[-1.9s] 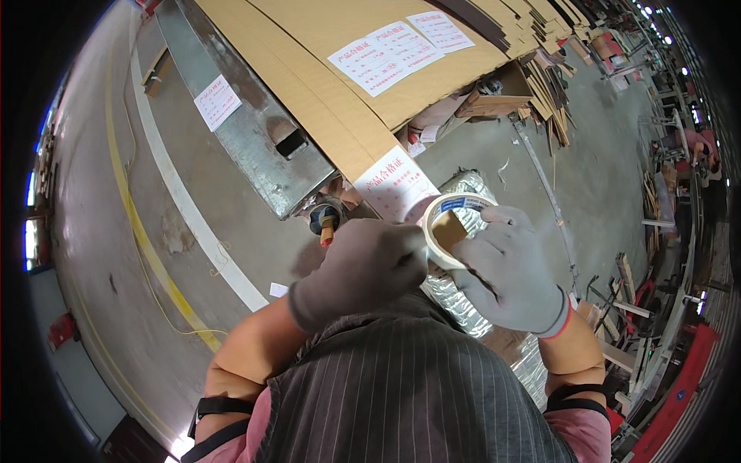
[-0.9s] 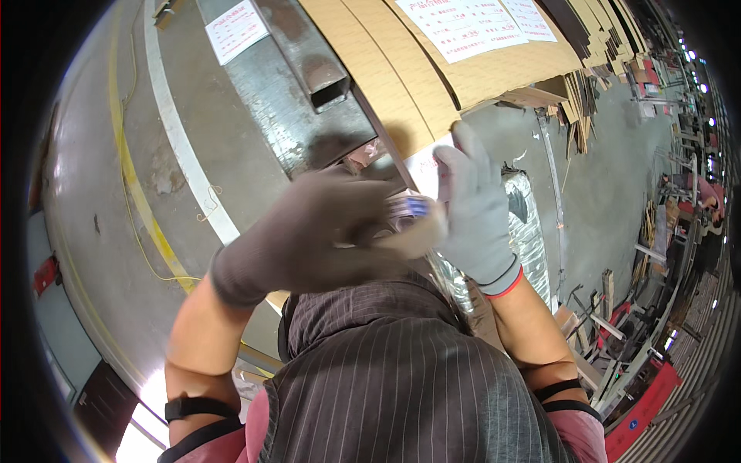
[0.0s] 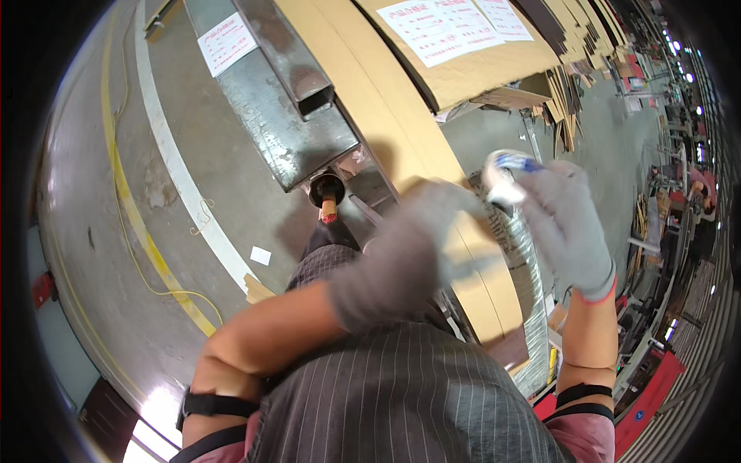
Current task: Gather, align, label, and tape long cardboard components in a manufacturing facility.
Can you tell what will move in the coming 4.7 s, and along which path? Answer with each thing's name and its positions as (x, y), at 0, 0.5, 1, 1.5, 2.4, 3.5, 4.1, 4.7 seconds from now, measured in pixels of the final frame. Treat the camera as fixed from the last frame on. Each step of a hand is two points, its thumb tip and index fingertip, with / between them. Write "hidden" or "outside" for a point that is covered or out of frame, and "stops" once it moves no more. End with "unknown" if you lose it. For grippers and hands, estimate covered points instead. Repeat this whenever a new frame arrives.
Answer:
roll of tape: (509, 177) (475, 155) (506, 185) (488, 176) (508, 205) (392, 232) (509, 210) (500, 24)
bundle of long cardboard strips: (399, 145) (420, 162) (445, 221) (421, 166) (470, 255) (442, 215) (477, 279) (459, 251)
left hand: (487, 255)/(473, 222) (411, 205)/(418, 197) (466, 202)/(459, 179) (418, 252)/(416, 236) (443, 244)/(423, 256) (371, 250)/(348, 244) (463, 238)/(477, 197) (404, 259)/(424, 183)
right hand: (519, 211)/(513, 188) (458, 172)/(454, 144) (517, 171)/(506, 166) (500, 186)/(488, 197) (526, 223)/(507, 223) (429, 230)/(440, 168) (506, 227)/(526, 215) (486, 185)/(522, 117)

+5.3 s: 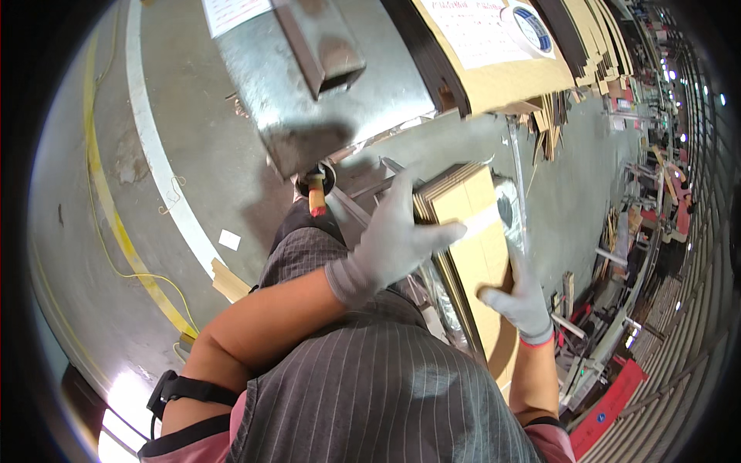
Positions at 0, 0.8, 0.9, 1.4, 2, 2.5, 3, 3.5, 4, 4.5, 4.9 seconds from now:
roll of tape: (528, 30) (528, 30) (528, 30) (528, 30) (528, 30) (528, 30) (528, 30) (528, 30) (505, 26) (427, 74) (424, 81)
bundle of long cardboard strips: (477, 260) (357, 335) (350, 333) (256, 329) (648, 115) outside (350, 14) outside outside stops
square steel tube: (318, 44) (318, 44) (318, 44) (318, 44) outside outside outside outside stops
white label with red print: hidden hidden (440, 418) hidden hidden hidden (467, 293) outside outside stops
white label with red print: (463, 31) (463, 31) (463, 31) (463, 31) (463, 31) (463, 31) (463, 31) (463, 31) (463, 31) (455, 17) (457, 18)
left hand: (454, 228)/(423, 165) (357, 308)/(357, 303) (348, 313)/(351, 305) (149, 219)/(160, 199) (327, 65)/(396, 26) (275, 100)/(300, 68) (321, 28)/(305, 24) outside (498, 1)/outside (449, 39)/(449, 30) (447, 44)/(445, 36)
right hand: (480, 294)/(491, 235) (387, 363)/(383, 358) (347, 330)/(348, 330) (431, 416)/(411, 397) (556, 395)/(584, 346) (540, 317)/(529, 245) (463, 307)/(450, 262) (517, 252)/(525, 223) (523, 197)/(548, 156) (488, 87)/(471, 79) (472, 96)/(465, 84)

